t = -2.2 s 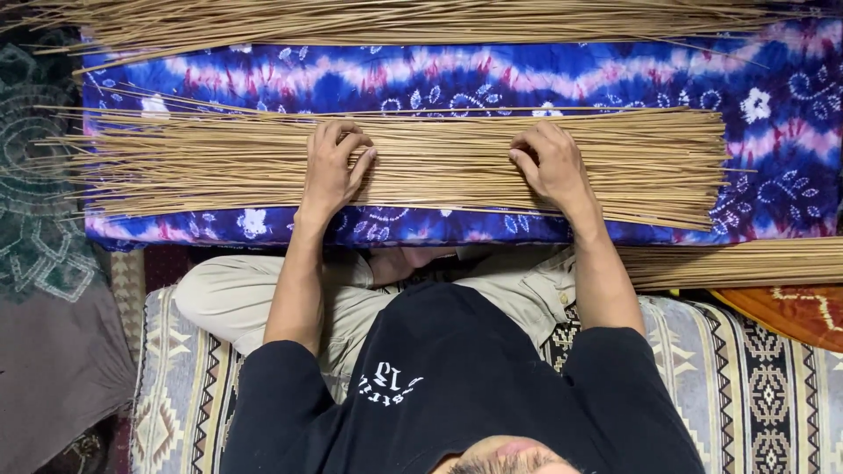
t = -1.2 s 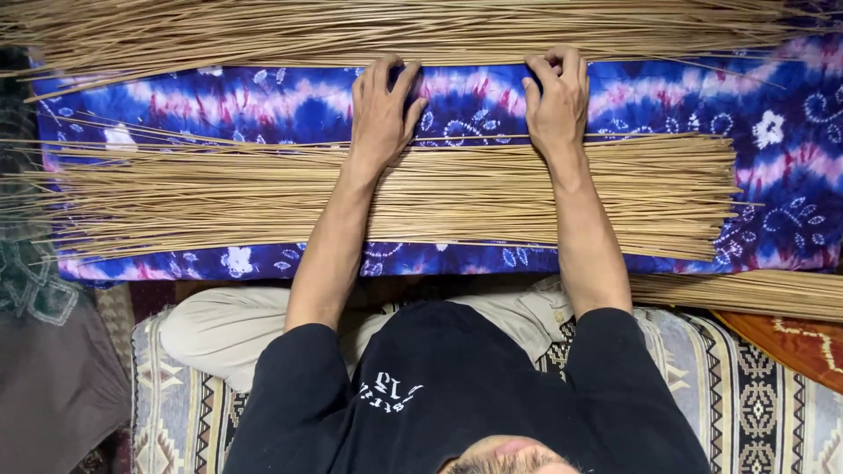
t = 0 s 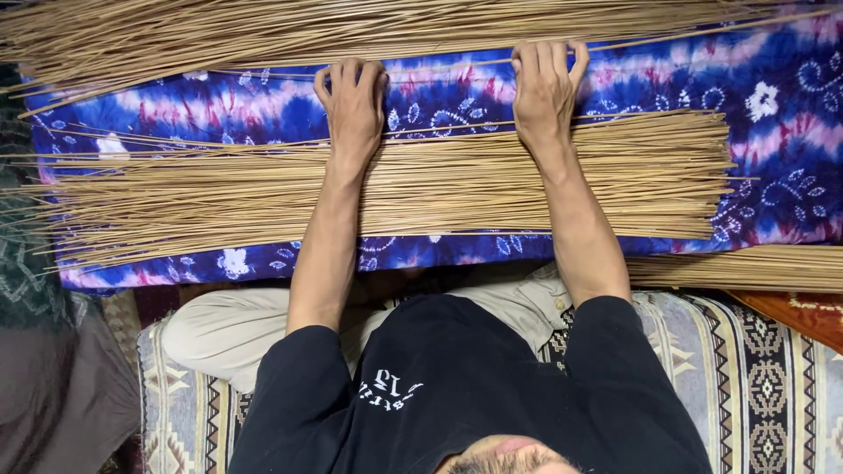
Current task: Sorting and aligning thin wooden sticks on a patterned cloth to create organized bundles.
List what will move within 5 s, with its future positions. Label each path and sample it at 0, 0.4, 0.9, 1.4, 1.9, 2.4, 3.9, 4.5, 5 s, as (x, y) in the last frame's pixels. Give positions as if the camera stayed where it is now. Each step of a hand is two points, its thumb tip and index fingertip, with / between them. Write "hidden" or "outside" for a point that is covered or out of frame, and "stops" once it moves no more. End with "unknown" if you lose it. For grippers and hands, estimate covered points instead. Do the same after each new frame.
thin wooden stick: (487, 62) (472, 53) (436, 58) (450, 58) (471, 57) (461, 63) hidden hidden hidden
left hand: (388, 76)/(385, 71) (379, 70)/(382, 56) (359, 65)/(371, 48) (369, 69)/(371, 51) (379, 68)/(372, 60) (396, 71)/(393, 62) (406, 110)/(396, 93) (407, 97)/(393, 70) (404, 96)/(395, 81)
right hand: (515, 57)/(512, 56) (534, 52)/(514, 41) (511, 54)/(499, 49) (519, 56)/(503, 49) (538, 46)/(515, 38) (527, 51)/(513, 41) (494, 92)/(493, 79) (491, 79)/(495, 62) (493, 79)/(491, 67)

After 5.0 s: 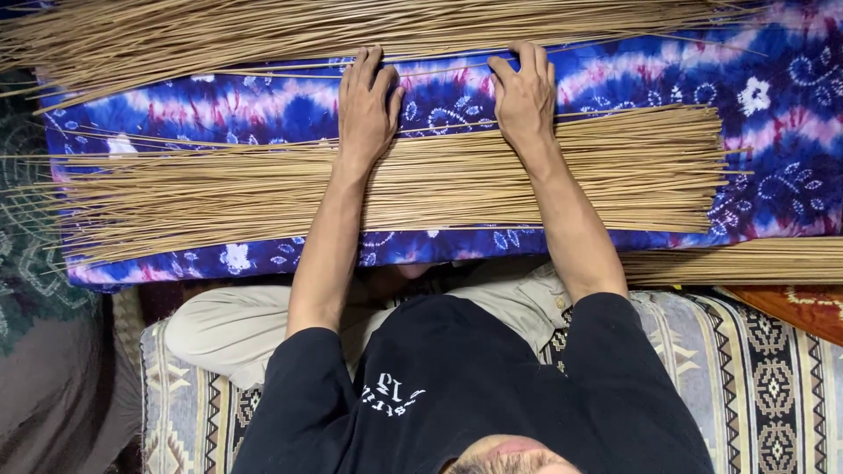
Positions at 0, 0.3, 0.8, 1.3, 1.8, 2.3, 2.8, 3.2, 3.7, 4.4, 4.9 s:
thin wooden stick: (474, 67) (477, 81) (474, 56) (477, 53) (472, 119) (509, 146) (448, 162) (330, 175) (359, 215) (408, 174) hidden
left hand: (404, 87)/(395, 73) (406, 86)/(394, 83) (381, 61)/(375, 52) (367, 77)/(371, 65) (351, 204)/(356, 182) (436, 260)/(442, 243) (443, 264)/(443, 249) (408, 261)/(392, 261) (381, 214)/(389, 203) (404, 177)/(404, 175) (392, 89)/(369, 55)
right hand: (492, 71)/(490, 59) (492, 71)/(496, 72) (502, 52)/(504, 47) (516, 43)/(517, 43) (551, 71)/(554, 59) (469, 217)/(471, 177) (436, 248)/(424, 245) (447, 237)/(436, 233) (467, 216)/(461, 211) (482, 173)/(487, 171) (478, 90)/(480, 66)

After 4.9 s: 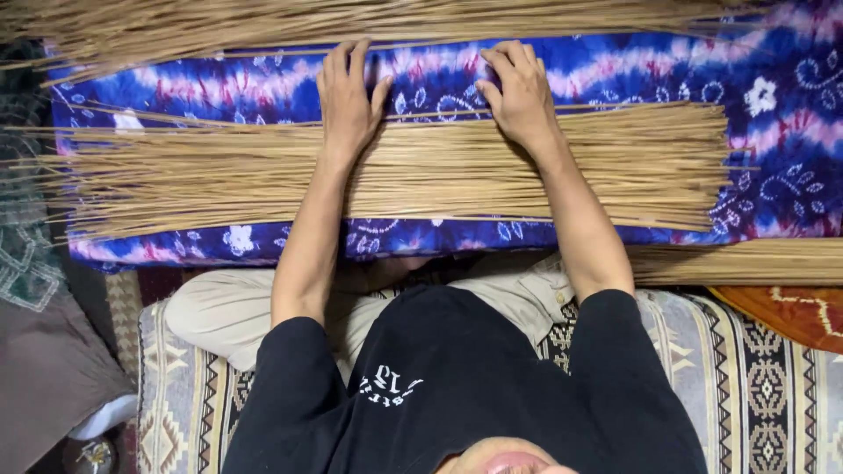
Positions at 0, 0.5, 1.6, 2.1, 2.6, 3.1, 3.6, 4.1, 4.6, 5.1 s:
thin wooden stick: hidden (391, 67) (399, 71) (362, 46) (356, 84) (524, 141) (486, 130) (265, 167) (313, 172) (381, 180)
left hand: (392, 80)/(369, 45) (374, 70)/(367, 61) (381, 65)/(374, 63) (362, 59)/(357, 45) (339, 85)/(358, 68) (343, 206)/(354, 186) (439, 255)/(447, 243) (418, 245)/(413, 238) (343, 188)/(350, 168) (377, 179)/(366, 179)
right hand: (478, 83)/(481, 59) (478, 67)/(486, 48) (482, 67)/(488, 69) (542, 23)/(530, 23) (537, 50)/(532, 45) (662, 97)/(676, 64) (433, 239)/(422, 235) (448, 230)/(425, 236) (469, 216)/(464, 203) (459, 180)/(457, 178)

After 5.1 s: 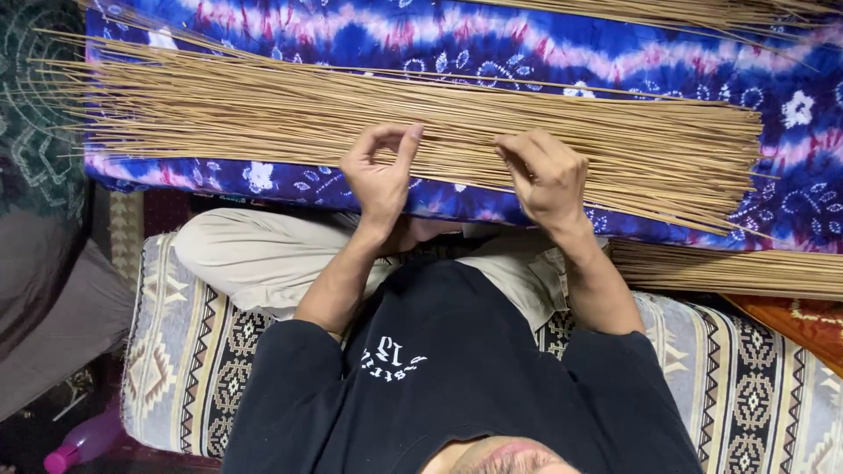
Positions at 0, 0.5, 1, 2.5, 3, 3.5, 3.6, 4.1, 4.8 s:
thin wooden stick: (421, 132) (432, 119) (444, 118) hidden hidden hidden hidden hidden hidden
left hand: (419, 128)/(409, 126) (410, 116)/(373, 75) (397, 110)/(392, 110) (446, 59)/(440, 43) (473, 29)/outside (469, 31)/outside stops
right hand: (499, 146)/(498, 144) (526, 125)/(522, 121) (518, 130)/(517, 126) (527, 55)/(527, 50) (544, 23)/outside (544, 24)/(546, 2) (545, 22)/(548, 5) (543, 25)/outside (540, 25)/(555, 3)

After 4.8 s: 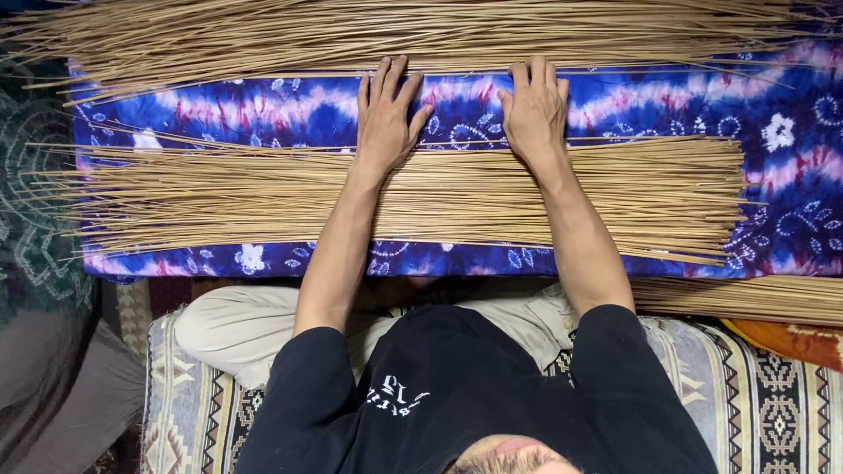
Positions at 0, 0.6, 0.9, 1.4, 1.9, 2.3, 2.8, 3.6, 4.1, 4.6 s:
thin wooden stick: (468, 72) (474, 88) (468, 70) (467, 73) (496, 126) (531, 207) (547, 182) (396, 154) (415, 150) (493, 151)
left hand: (434, 105)/(420, 73) (423, 95)/(416, 78) (376, 74)/(380, 64) (368, 75)/(378, 64) (340, 191)/(338, 183) (405, 257)/(412, 246) (441, 287)/(450, 279) (451, 291)/(452, 283) (448, 281)/(453, 279) (443, 265)/(444, 265)
right hand: (502, 90)/(513, 69) (507, 85)/(514, 85) (518, 67)/(522, 65) (533, 58)/(530, 62) (620, 84)/(621, 52) (536, 208)/(557, 161) (493, 260)/(570, 227) (439, 279)/(421, 267) (439, 274)/(422, 267) (453, 244)/(438, 238)

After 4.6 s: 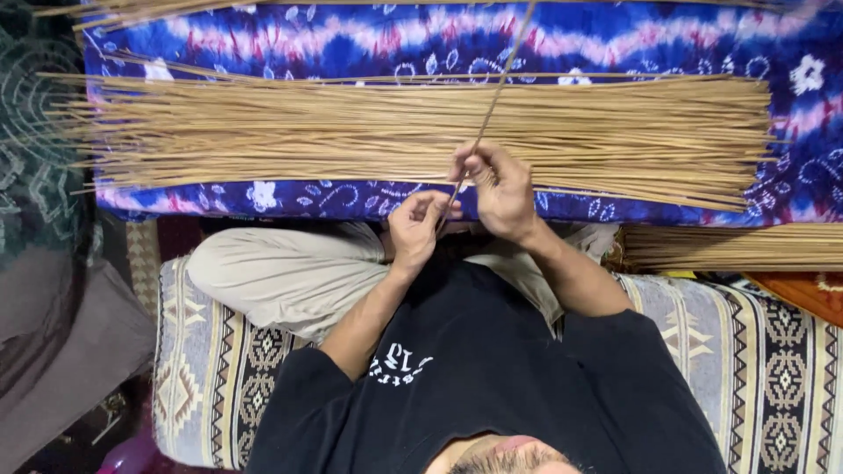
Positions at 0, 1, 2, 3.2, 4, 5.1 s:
thin wooden stick: (508, 66) (515, 72) (435, 53) (440, 117) hidden hidden
left hand: (449, 197)/(450, 198) (465, 198)/(461, 188) (458, 200)/(465, 191) (396, 117)/(401, 111) (429, 42)/(422, 25) outside
right hand: (464, 158)/(449, 154) (475, 149)/(460, 146) (462, 165)/(453, 174) (536, 124)/(537, 122) (525, 38)/(525, 31) outside

